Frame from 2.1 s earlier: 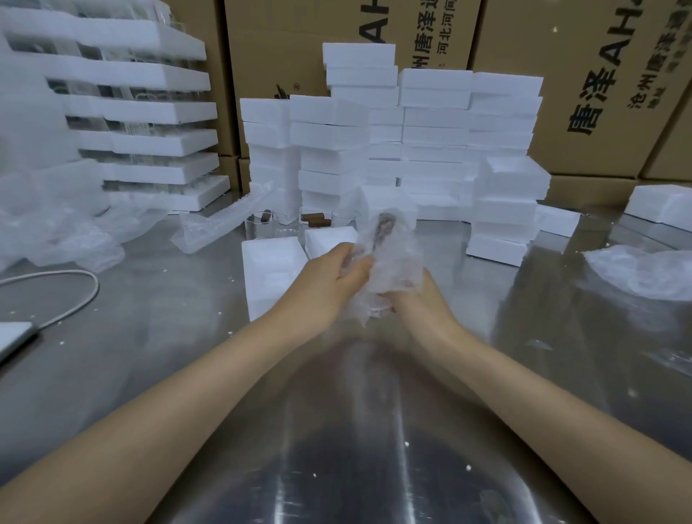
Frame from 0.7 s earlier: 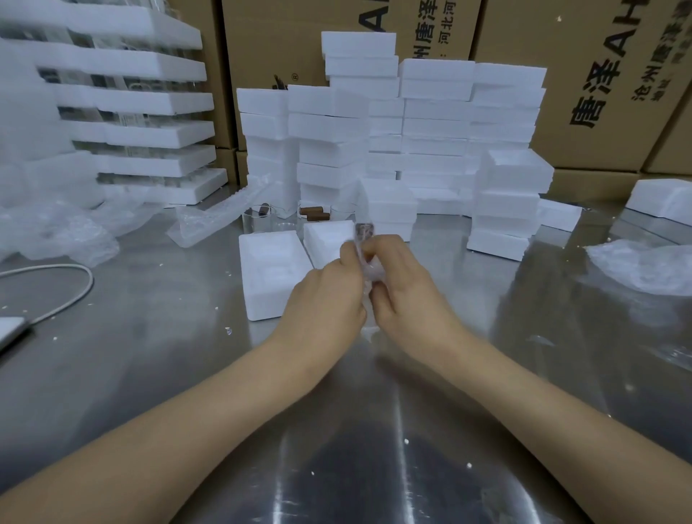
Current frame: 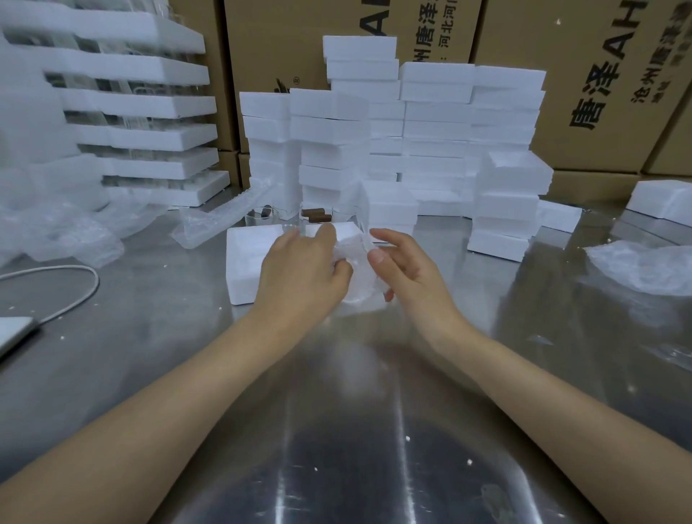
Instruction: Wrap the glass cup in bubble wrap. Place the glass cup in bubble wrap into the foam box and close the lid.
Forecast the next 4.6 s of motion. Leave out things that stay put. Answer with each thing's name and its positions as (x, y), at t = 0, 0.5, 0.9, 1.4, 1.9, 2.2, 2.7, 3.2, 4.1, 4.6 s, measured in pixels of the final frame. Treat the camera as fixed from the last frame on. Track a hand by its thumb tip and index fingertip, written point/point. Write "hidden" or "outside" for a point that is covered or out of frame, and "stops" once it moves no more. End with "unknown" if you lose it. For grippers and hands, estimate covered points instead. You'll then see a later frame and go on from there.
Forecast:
glass cup with wooden handle: (355, 272) (354, 256) (350, 256) (369, 287) (376, 287) (375, 289) (327, 245) (365, 253) (293, 215) (277, 246)
bubble wrap bag: (357, 270) (357, 249) (350, 250) (369, 295) (374, 298) (373, 299) (328, 241) (367, 247) (308, 206) (290, 241)
white foam box lid: (342, 234) (342, 234) (342, 234) (342, 234) (342, 234) (342, 234) (342, 234) (342, 234) (339, 256) (356, 255)
left hand: (337, 252)/(326, 253) (345, 251)/(345, 236) (325, 256)/(342, 266) (354, 259)/(354, 287) (371, 256)/(366, 235) (373, 255)/(365, 253) (296, 244)/(315, 212) (337, 208)/(354, 219) (301, 211)/(291, 146) (271, 237)/(275, 194)
right hand: (366, 250)/(366, 229) (360, 258)/(381, 213) (349, 268)/(366, 230) (379, 261)/(357, 248) (381, 256)/(362, 256) (383, 259)/(366, 274) (352, 262)/(364, 210) (385, 241)/(367, 234) (380, 291)/(363, 249) (364, 298)/(338, 279)

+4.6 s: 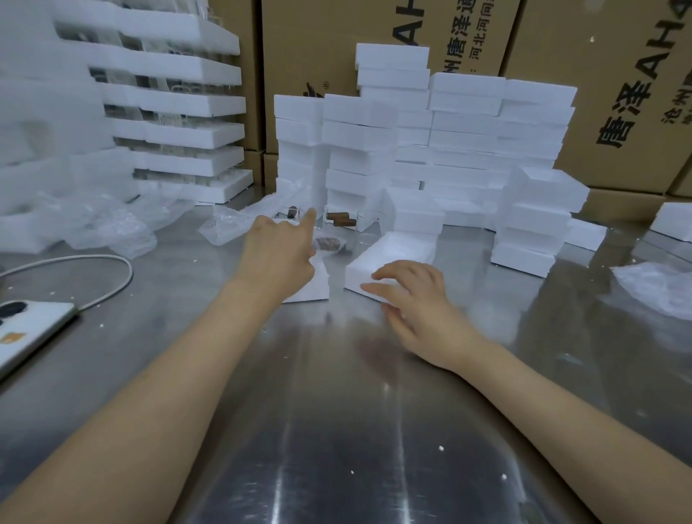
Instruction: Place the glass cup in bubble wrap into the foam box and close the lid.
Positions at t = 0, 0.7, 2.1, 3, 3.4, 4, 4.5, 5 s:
glass cup with wooden handle: (308, 248) (322, 258) (347, 266) (339, 261) hidden hidden hidden hidden
bubble wrap bag: (321, 244) (335, 252) (357, 264) (343, 259) hidden hidden hidden hidden
white foam box base: (307, 281) (323, 294) (359, 285) (357, 288) (357, 288) (357, 288) (357, 292) (356, 294)
white foam box lid: (389, 263) (402, 271) (402, 271) (477, 220) (426, 229) (359, 239) (359, 250) (355, 254)
left hand: (303, 239)/(310, 197) (329, 254)/(322, 245) (351, 260)/(356, 233) (345, 248)/(339, 245) (395, 255)/(374, 201) (326, 235)/(312, 210) (322, 265)/(318, 226) (317, 273)/(313, 232)
right hand: (392, 305)/(367, 285) (325, 348)/(313, 327) (384, 294)/(375, 260) (461, 239)/(468, 237) (409, 262)/(401, 233) (407, 284)/(414, 233) (413, 288)/(418, 245) (414, 289)/(415, 256)

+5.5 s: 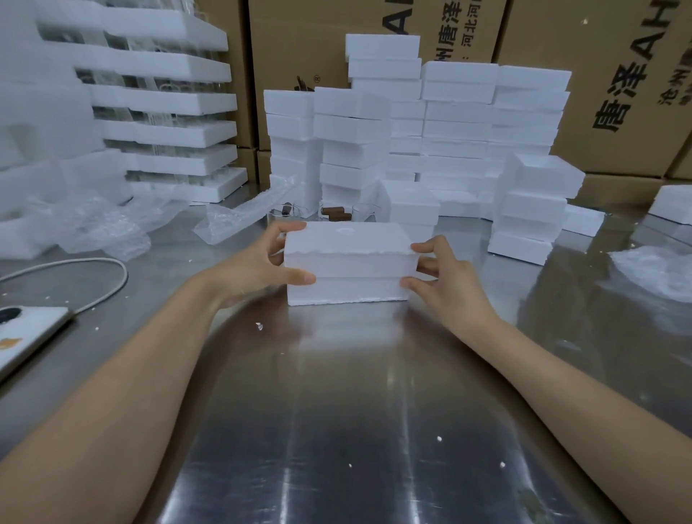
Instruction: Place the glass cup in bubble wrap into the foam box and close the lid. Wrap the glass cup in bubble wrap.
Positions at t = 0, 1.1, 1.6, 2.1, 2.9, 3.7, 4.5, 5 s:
white foam box base: (348, 288) (361, 300) (362, 301) (360, 301) (367, 293) (408, 211) (407, 191) (416, 191)
white foam box lid: (350, 250) (364, 259) (364, 258) (362, 258) (373, 253) (429, 178) (408, 168) (418, 166)
left hand: (312, 279)/(308, 226) (319, 289)/(320, 232) (322, 289)/(321, 232) (318, 292)/(323, 234) (330, 236)/(338, 246) (318, 232)/(331, 246) (344, 252)/(348, 243) (334, 278)/(351, 263)
right hand: (401, 276)/(413, 251) (410, 279)/(407, 237) (412, 283)/(409, 241) (403, 300)/(411, 241) (408, 297)/(421, 235) (476, 196)/(454, 199) (419, 148)/(446, 180) (443, 246)/(463, 230)

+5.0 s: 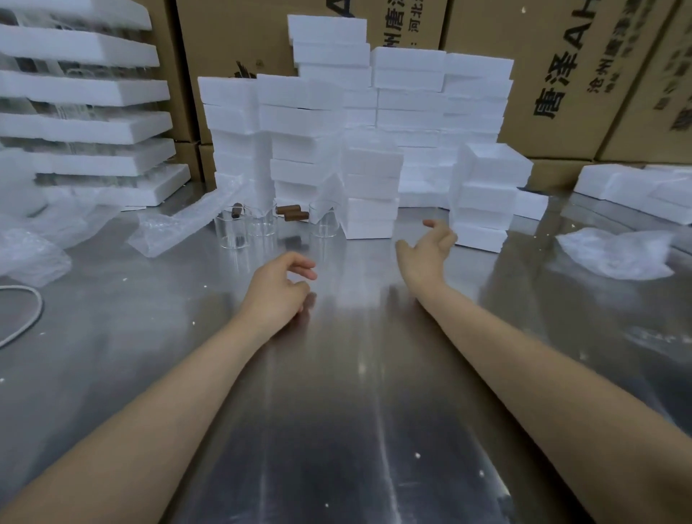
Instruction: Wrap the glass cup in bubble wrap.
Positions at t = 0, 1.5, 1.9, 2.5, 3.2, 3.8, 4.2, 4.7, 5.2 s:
white foam box base: (494, 164) (329, 292) (331, 294) (336, 289) (325, 280) (329, 282) (326, 277) (296, 284) (296, 284)
white foam box lid: (487, 197) (487, 197) (478, 182) (378, 226) (389, 265) (381, 259) stops
glass cup with wooden handle: (232, 228) (232, 228) (232, 228) (232, 228) (232, 228) (235, 223) (240, 234) (296, 235) (318, 247)
bubble wrap bag: (182, 223) (182, 223) (182, 223) (182, 223) (182, 223) (182, 223) (186, 236) (138, 330) (138, 330)
left hand: (295, 286)/(312, 269) (304, 268)/(292, 239) (302, 268)/(302, 240) (298, 274)/(310, 250) (268, 262)/(257, 246) (248, 227)/(236, 217) (254, 238)/(254, 239) (258, 279)/(291, 253) (294, 263)/(290, 222)
right hand: (405, 242)/(424, 224) (368, 243)/(367, 206) (454, 194)/(491, 184) (403, 240)/(419, 234) (403, 253)/(392, 253) (346, 318)/(343, 279) (347, 301)/(341, 276) (352, 250)/(362, 201) (357, 253)/(342, 232)

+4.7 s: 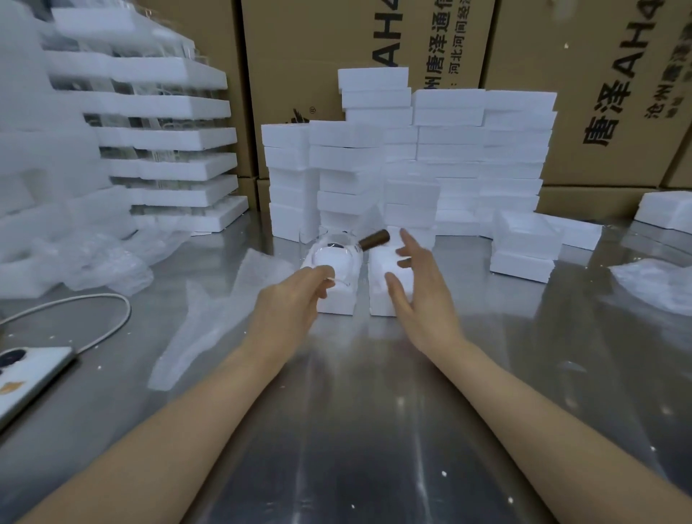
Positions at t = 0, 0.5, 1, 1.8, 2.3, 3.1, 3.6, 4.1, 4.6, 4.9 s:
glass cup with wooden handle: (336, 257) (355, 268) (354, 268) (355, 261) (361, 263) (359, 276) (367, 269) (351, 272) (354, 264) (350, 260)
left hand: (301, 296)/(331, 274) (333, 283)/(332, 246) (331, 283)/(339, 251) (345, 283)/(336, 234) (352, 279)/(345, 233) (341, 302)/(350, 247) (372, 302)/(347, 237) (336, 281)/(336, 248) (347, 285)/(337, 247) (346, 284)/(331, 230)
right hand: (387, 273)/(397, 229) (391, 276)/(378, 256) (389, 278)/(377, 257) (375, 276)/(364, 306) (374, 279)/(363, 306) (378, 265)/(346, 274) (381, 266)/(366, 271) (361, 280)/(366, 278) (373, 272)/(379, 265) (378, 262)/(366, 257)

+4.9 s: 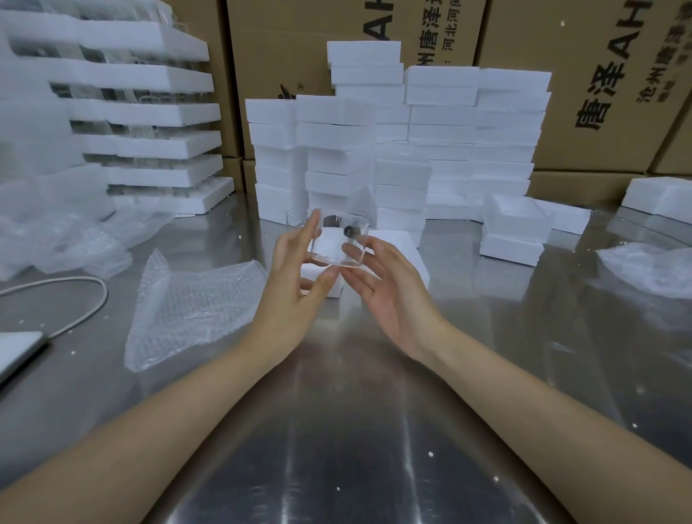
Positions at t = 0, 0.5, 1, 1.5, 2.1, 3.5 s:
glass cup with wooden handle: (337, 240) (380, 242) (375, 256) (382, 252) (372, 264) (364, 247)
bubble wrap bag: (191, 308) (191, 308) (186, 301) (262, 256) (265, 274) (315, 217)
left hand: (334, 265)/(317, 208) (319, 262)/(330, 242) (253, 300)/(244, 286) (254, 234)/(254, 243) (299, 263)/(289, 270) (352, 258)/(374, 255)
right hand: (366, 242)/(355, 238) (405, 225)/(372, 234) (398, 236)/(360, 246) (393, 225)/(381, 235) (370, 231)/(364, 256) (368, 238)/(345, 255)

